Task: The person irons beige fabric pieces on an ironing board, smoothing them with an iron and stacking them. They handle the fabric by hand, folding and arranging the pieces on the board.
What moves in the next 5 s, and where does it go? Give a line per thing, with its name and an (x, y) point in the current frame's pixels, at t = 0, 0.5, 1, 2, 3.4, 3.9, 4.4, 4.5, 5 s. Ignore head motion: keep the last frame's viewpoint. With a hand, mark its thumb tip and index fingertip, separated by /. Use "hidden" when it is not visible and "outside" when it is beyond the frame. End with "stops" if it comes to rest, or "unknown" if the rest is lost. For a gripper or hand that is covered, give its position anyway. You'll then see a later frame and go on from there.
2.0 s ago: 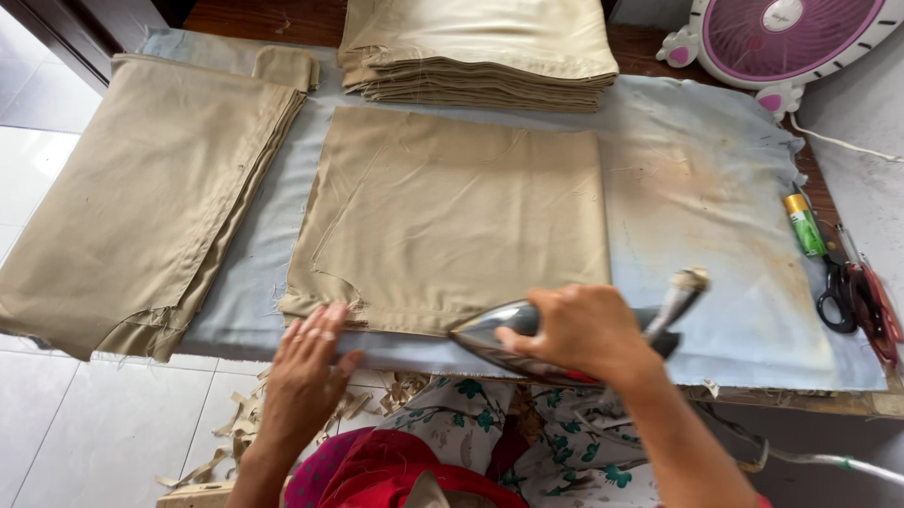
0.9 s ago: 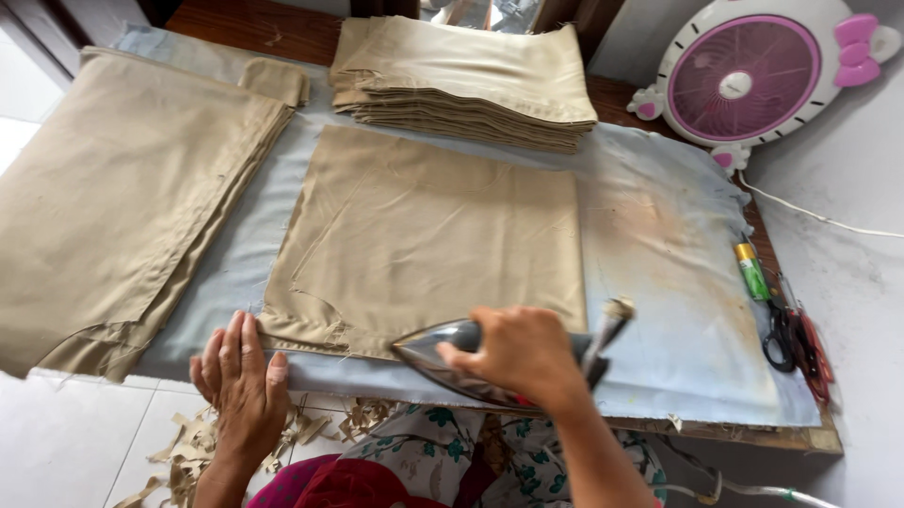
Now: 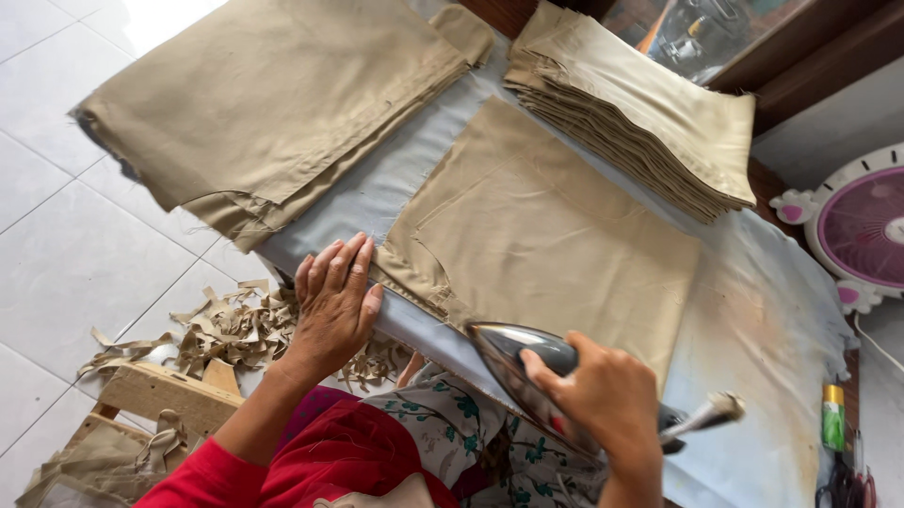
grey electric iron: (557, 387) (541, 372) (612, 415) (729, 407) (776, 390) stops
folded beige fabric piece: (544, 251) (544, 251) (544, 251) (557, 263) (553, 259) (559, 261) (559, 279) (549, 275) (555, 312)
left hand: (378, 297)/(372, 252) (377, 295)/(374, 251) (430, 313)/(430, 267) (458, 285)/(418, 275) (429, 263)/(417, 219) (425, 262)/(428, 205) (421, 267)/(437, 224) (416, 273)/(431, 231) (417, 277)/(435, 222)
right hand: (532, 363)/(570, 372) (501, 357)/(538, 361) (601, 388)/(640, 409) (704, 420)/(729, 417) (643, 414)/(653, 432) (671, 418)/(664, 430) (699, 440)/(689, 409) (682, 436)/(676, 409) (729, 440)/(722, 408)

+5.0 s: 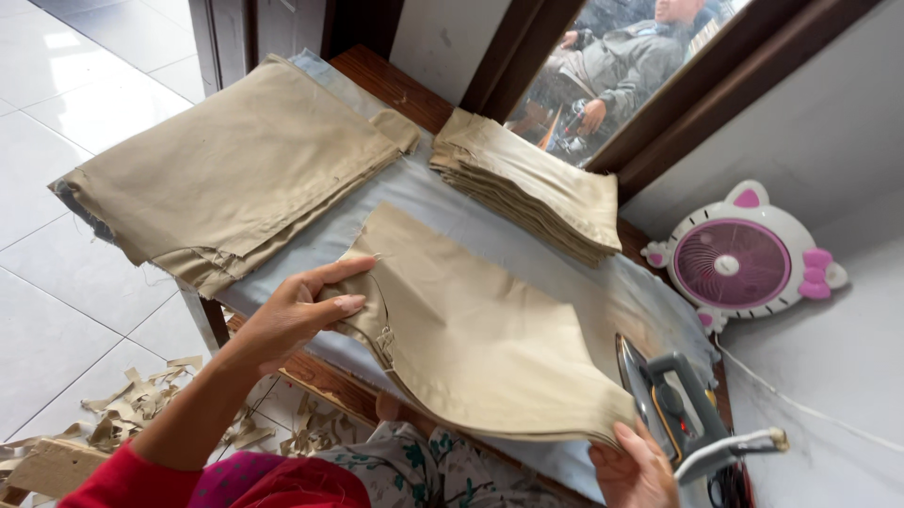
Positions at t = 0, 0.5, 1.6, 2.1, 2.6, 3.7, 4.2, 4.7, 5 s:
folded beige fabric piece: (473, 339) (536, 207) (537, 167) stops
folded beige fabric piece: (233, 169) (233, 169) (233, 169) (233, 169) (214, 185) (401, 251) (436, 277) (539, 347) (596, 216)
left hand: (361, 307)/(374, 269) (462, 94)/(476, 78) (444, 176)/(442, 159) (351, 211)/(341, 182) (396, 165)/(397, 142) (516, 352)/(532, 354) (457, 359)/(473, 348) (413, 237)/(437, 227) (445, 157)/(490, 130)
right hand: (619, 434)/(612, 411) (744, 236)/(726, 214) (613, 266)/(621, 271) (525, 375)/(523, 362) (526, 377)/(526, 364) (549, 395)/(527, 387) (533, 407)/(528, 394) unknown

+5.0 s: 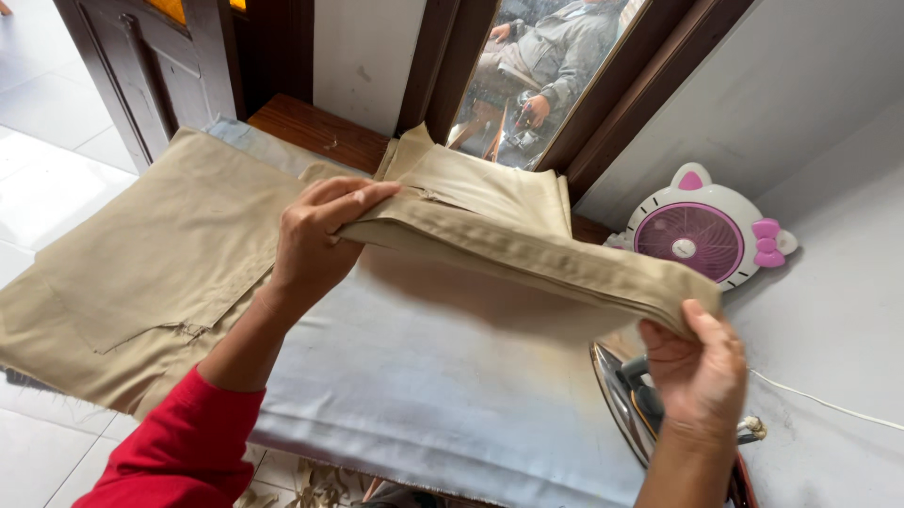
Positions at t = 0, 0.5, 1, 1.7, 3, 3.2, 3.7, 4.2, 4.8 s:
grey electric iron: (633, 398) (633, 398) (633, 398) (633, 398) (489, 374) (468, 399) (385, 404) (417, 436) (521, 434)
folded beige fabric piece: (516, 268) (445, 338) (433, 338) (448, 347) (437, 342) stops
left hand: (359, 235)/(394, 205) (336, 397)/(377, 379) (324, 410)/(364, 380) (343, 422)/(365, 407) (341, 428)/(344, 423) (334, 420)/(340, 420) (288, 380)/(312, 377) (281, 385)/(304, 379) (376, 417)/(387, 422)
right hand: (678, 325)/(675, 316) (565, 440)/(562, 429) (538, 341)/(536, 329) (557, 445)/(572, 418) (460, 359)/(496, 359) (440, 392)/(473, 385) (349, 399)/(387, 390) (384, 430)/(421, 421) (504, 427)/(540, 436)

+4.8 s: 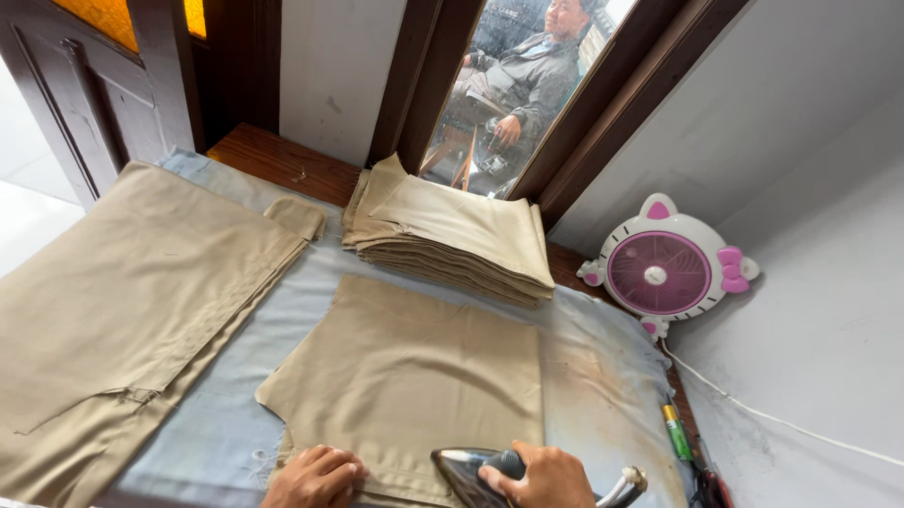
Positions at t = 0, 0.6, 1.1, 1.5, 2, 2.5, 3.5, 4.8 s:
grey electric iron: (506, 483) (439, 494) (389, 494) (388, 489) (434, 390) outside (508, 494) (457, 499)
left hand: (349, 480)/(362, 484) (256, 462)/(281, 451) (236, 460)/(266, 448) (235, 460)/(264, 450) (236, 461)/(263, 449) (237, 465)/(266, 452) (241, 464)/(270, 453) (279, 470)/(297, 458)
right hand: (488, 478)/(526, 484) (398, 499)/(444, 494) (344, 503)/(386, 477) (351, 498)/(392, 466) (407, 365)/(438, 359) outside/(535, 500) (478, 494)/(517, 494) (416, 488)/(448, 489)

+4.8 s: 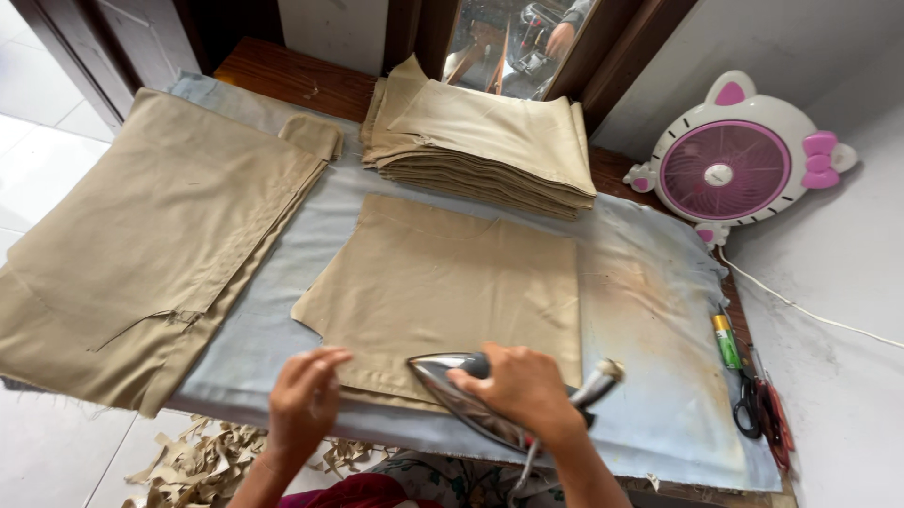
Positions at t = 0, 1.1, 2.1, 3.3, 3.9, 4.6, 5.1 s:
grey electric iron: (492, 399) (532, 411) (500, 401) (571, 400) (647, 350) (645, 332) (645, 332)
folded beige fabric piece: (452, 296) (452, 296) (452, 296) (452, 296) (452, 296) (455, 305) (447, 339)
left hand: (323, 374)/(338, 363) (355, 382)/(358, 377) (370, 385)/(371, 375) (332, 400)/(320, 359) (333, 397)/(323, 377) (368, 369)/(347, 374) (336, 396)/(334, 336)
right hand: (450, 390)/(482, 391) (502, 401)/(543, 405) (468, 386)/(503, 387) (547, 374)/(579, 390) (617, 332)/(650, 332) (574, 401)/(583, 411) (594, 436)/(597, 400)

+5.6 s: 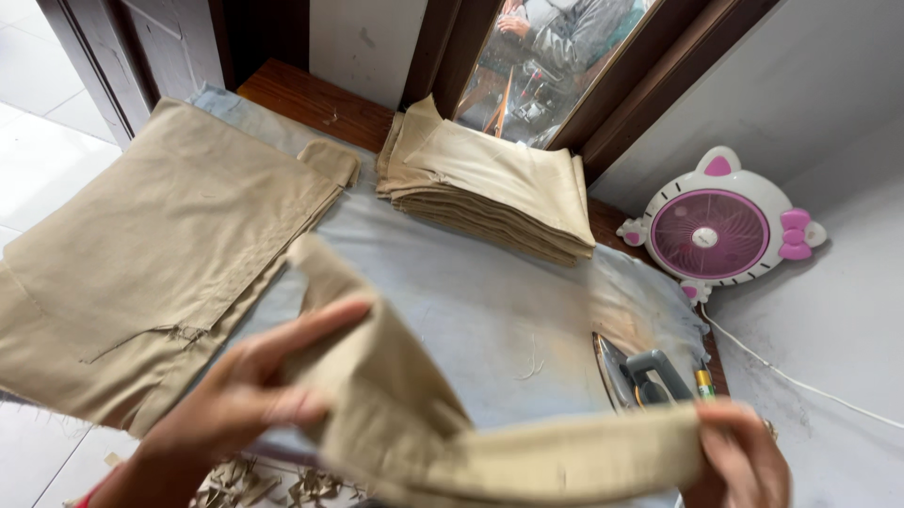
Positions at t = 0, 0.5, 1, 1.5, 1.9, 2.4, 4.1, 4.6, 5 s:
folded beige fabric piece: (452, 423) (554, 70) (486, 183) stops
bunch of large beige fabric pieces: (155, 261) (155, 261) (155, 261) (155, 261) (155, 261) (155, 261) outside outside outside
left hand: (332, 412)/(370, 314) (490, 55)/outside (325, 257)/(322, 219) (277, 292)/(264, 262) (310, 257)/(299, 228) (308, 268)/(277, 238) (265, 475)/(308, 461) outside/(510, 489) outside/(515, 467)
right hand: (680, 482)/(666, 454) (713, 148)/(723, 124) (580, 370)/(573, 352) (639, 362)/(656, 348) (611, 343)/(621, 325) (416, 279)/(410, 268) unknown

